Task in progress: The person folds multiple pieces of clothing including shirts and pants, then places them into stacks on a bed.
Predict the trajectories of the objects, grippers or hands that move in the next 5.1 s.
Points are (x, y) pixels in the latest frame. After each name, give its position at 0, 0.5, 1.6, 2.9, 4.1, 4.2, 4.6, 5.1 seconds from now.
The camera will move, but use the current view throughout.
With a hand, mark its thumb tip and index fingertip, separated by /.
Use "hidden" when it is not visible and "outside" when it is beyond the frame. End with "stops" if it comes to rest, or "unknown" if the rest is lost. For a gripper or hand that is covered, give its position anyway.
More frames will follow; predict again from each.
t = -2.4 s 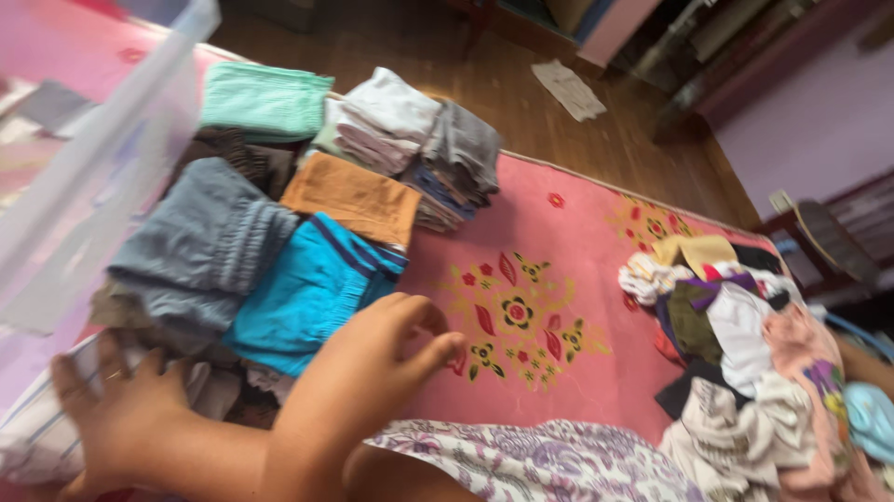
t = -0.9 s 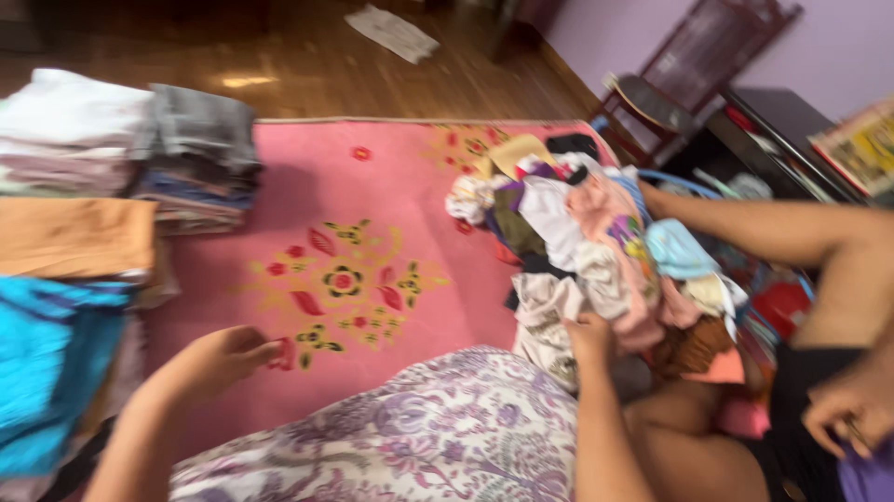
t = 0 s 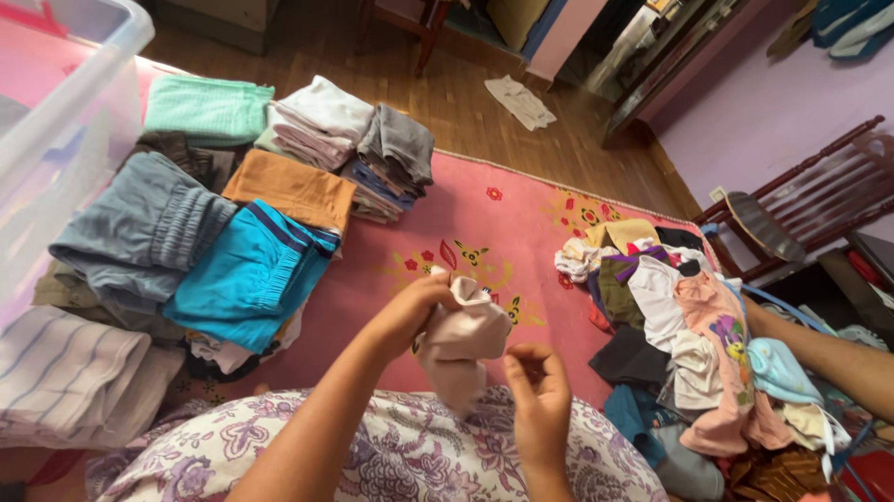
pale pink printed T-shirt: (462, 335) (458, 345) (538, 302) (461, 381) (553, 348) (555, 354) (610, 377) (648, 395)
left hand: (454, 302)/(473, 289) (409, 289)/(445, 282) (539, 383)/(527, 268) (369, 315)/(390, 340) (431, 258)/(425, 267) (425, 248)/(423, 263) (448, 267)/(447, 266) (468, 327)/(478, 296)
right hand: (508, 360)/(511, 354) (490, 372)/(491, 329) (641, 327)/(581, 283) (440, 387)/(437, 371) (639, 349)/(632, 342) (643, 359)/(640, 351) (630, 373)/(633, 367) (654, 374)/(645, 361)

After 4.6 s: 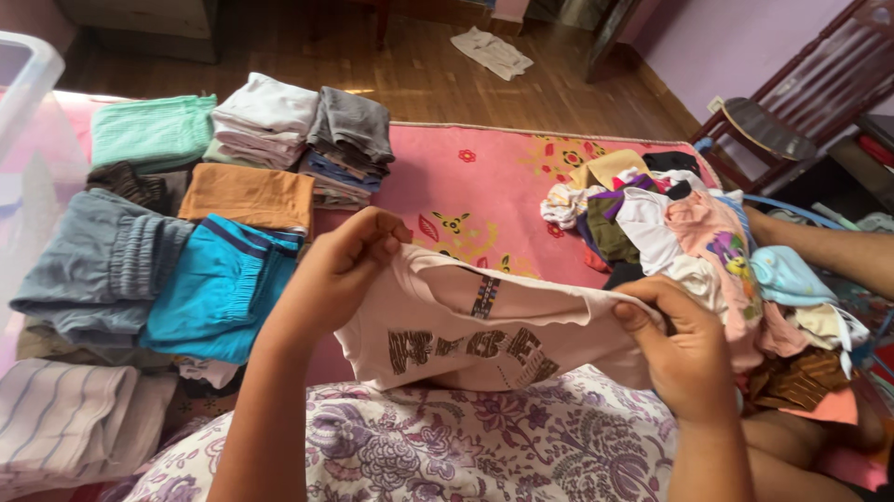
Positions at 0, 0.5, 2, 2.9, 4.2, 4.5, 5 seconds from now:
pale pink printed T-shirt: (482, 335) (504, 347) (437, 330) (384, 337) (399, 308) (463, 323) (483, 357)
left hand: (397, 245)/(398, 244) (427, 301)/(430, 268) (380, 224)/(371, 213) (374, 226)/(375, 216) (333, 216)/(305, 205) (325, 270)/(282, 257) (366, 320)/(358, 323)
right hand: (610, 313)/(613, 305) (638, 308)/(628, 296) (521, 367)/(539, 317) (416, 387)/(424, 363) (536, 276)/(536, 270) (656, 278)/(663, 256) (646, 344)/(646, 324)

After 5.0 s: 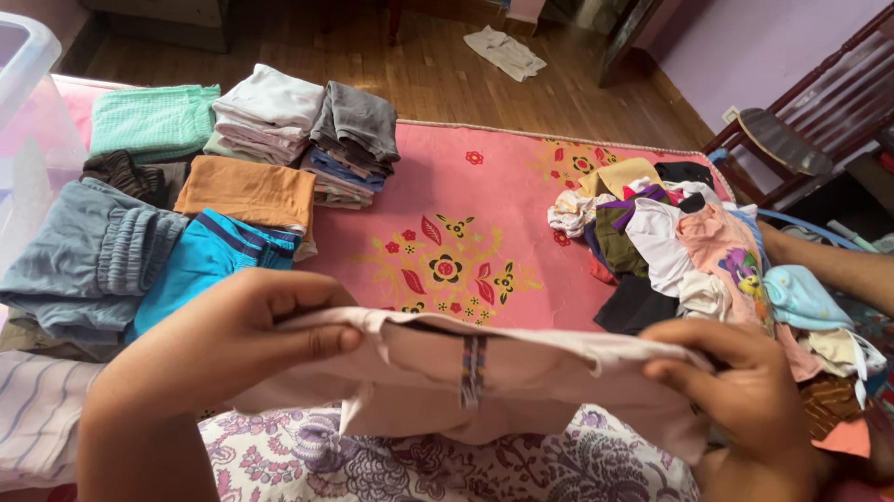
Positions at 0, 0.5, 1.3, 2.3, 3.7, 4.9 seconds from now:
pale pink printed T-shirt: (475, 383) (442, 355) (461, 296) (481, 298) (510, 278) (495, 288)
left hand: (353, 341)/(346, 341) (385, 262)/(371, 268) (437, 245)/(421, 255) (492, 272)/(483, 268) (462, 268)/(473, 250) (455, 241)/(451, 243)
right hand: (647, 376)/(648, 355) (519, 282)/(517, 274) (528, 253)/(535, 250) (520, 257)/(487, 270) (566, 251)/(571, 245) (537, 269)/(542, 259)

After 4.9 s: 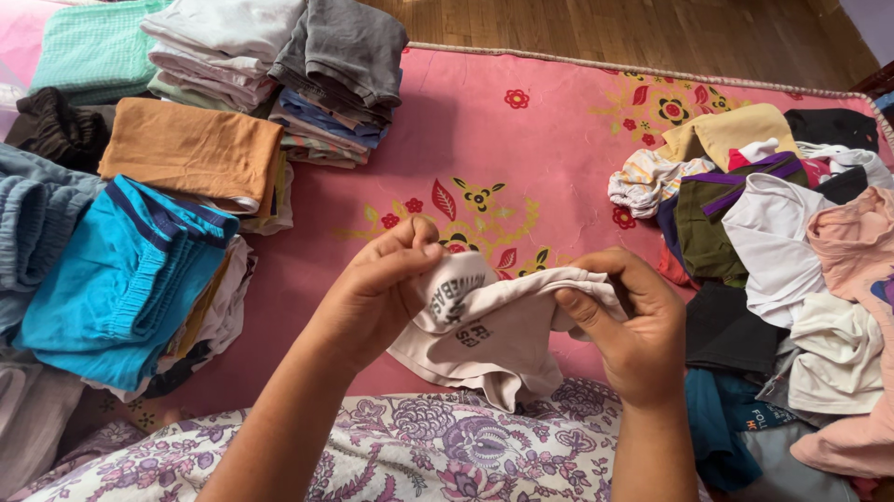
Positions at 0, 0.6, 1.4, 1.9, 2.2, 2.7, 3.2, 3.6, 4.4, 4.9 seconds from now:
pale pink printed T-shirt: (489, 323) (479, 319) (474, 331) (512, 312) (506, 313) (507, 324) (518, 311) (516, 299) (551, 294) (490, 347)
left hand: (430, 247)/(424, 247) (397, 231)/(395, 230) (414, 226)/(409, 262) (428, 298)/(456, 221) (423, 276)/(437, 214) (475, 321)/(475, 253) (455, 329)/(452, 336) (487, 288)/(514, 278) (415, 240)/(442, 236) (414, 206)/(419, 191)
right hand: (564, 294)/(575, 277) (551, 305)/(572, 289) (535, 309)/(556, 293) (607, 299)/(628, 290) (614, 294)/(635, 285) (576, 287)/(595, 273) (604, 270)/(623, 255) (596, 273)/(614, 256) (687, 257)/(695, 249) (549, 328)/(557, 300)

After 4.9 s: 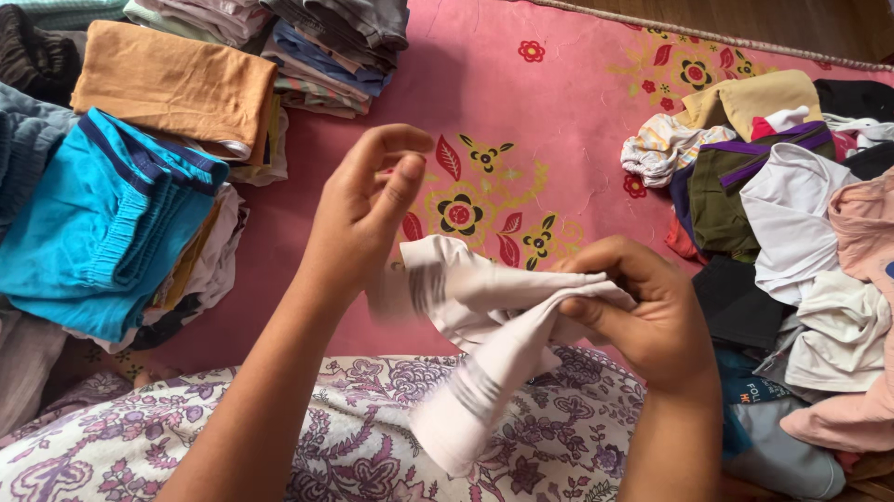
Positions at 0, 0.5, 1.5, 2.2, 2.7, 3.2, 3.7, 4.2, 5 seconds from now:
pale pink printed T-shirt: (496, 321) (533, 273) (787, 371) outside outside (480, 242) (472, 235) stops
left hand: (423, 162)/(427, 146) (543, 325)/(531, 207) unknown
right hand: (561, 302)/(571, 273) (580, 222)/(603, 218) unknown

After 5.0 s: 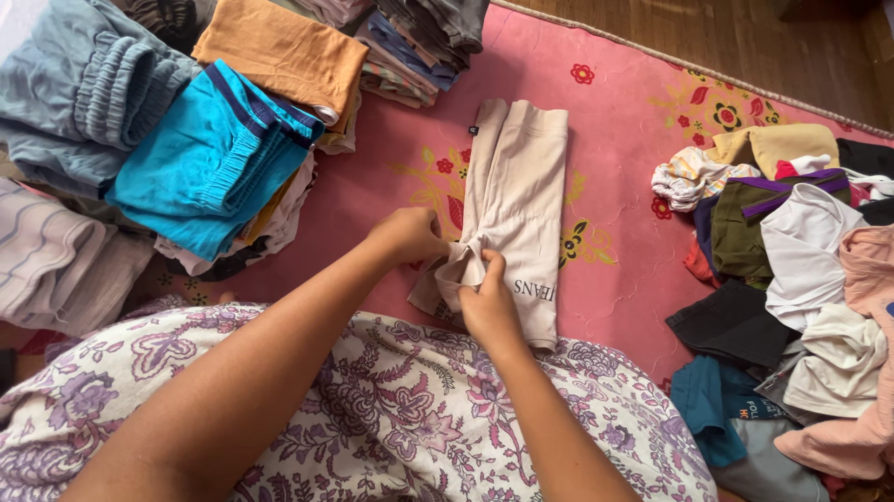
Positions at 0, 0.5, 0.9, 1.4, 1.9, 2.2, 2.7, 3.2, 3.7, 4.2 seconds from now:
left hand: (444, 251)/(431, 242) (440, 255)/(439, 242) (417, 230)/(428, 231) (449, 230)/(425, 250) (446, 241)/(436, 251) (467, 247)/(430, 241) (437, 239)/(429, 237) (441, 251)/(434, 247) (446, 197)/(445, 205) (473, 246)/(452, 239)
right hand: (466, 286)/(486, 252) (483, 276)/(492, 250) (421, 323)/(448, 252) (416, 330)/(440, 256) (412, 332)/(442, 260) (409, 331)/(440, 256) (411, 329)/(439, 254) (410, 332)/(442, 256) (411, 335)/(439, 266) (415, 290)/(460, 272)

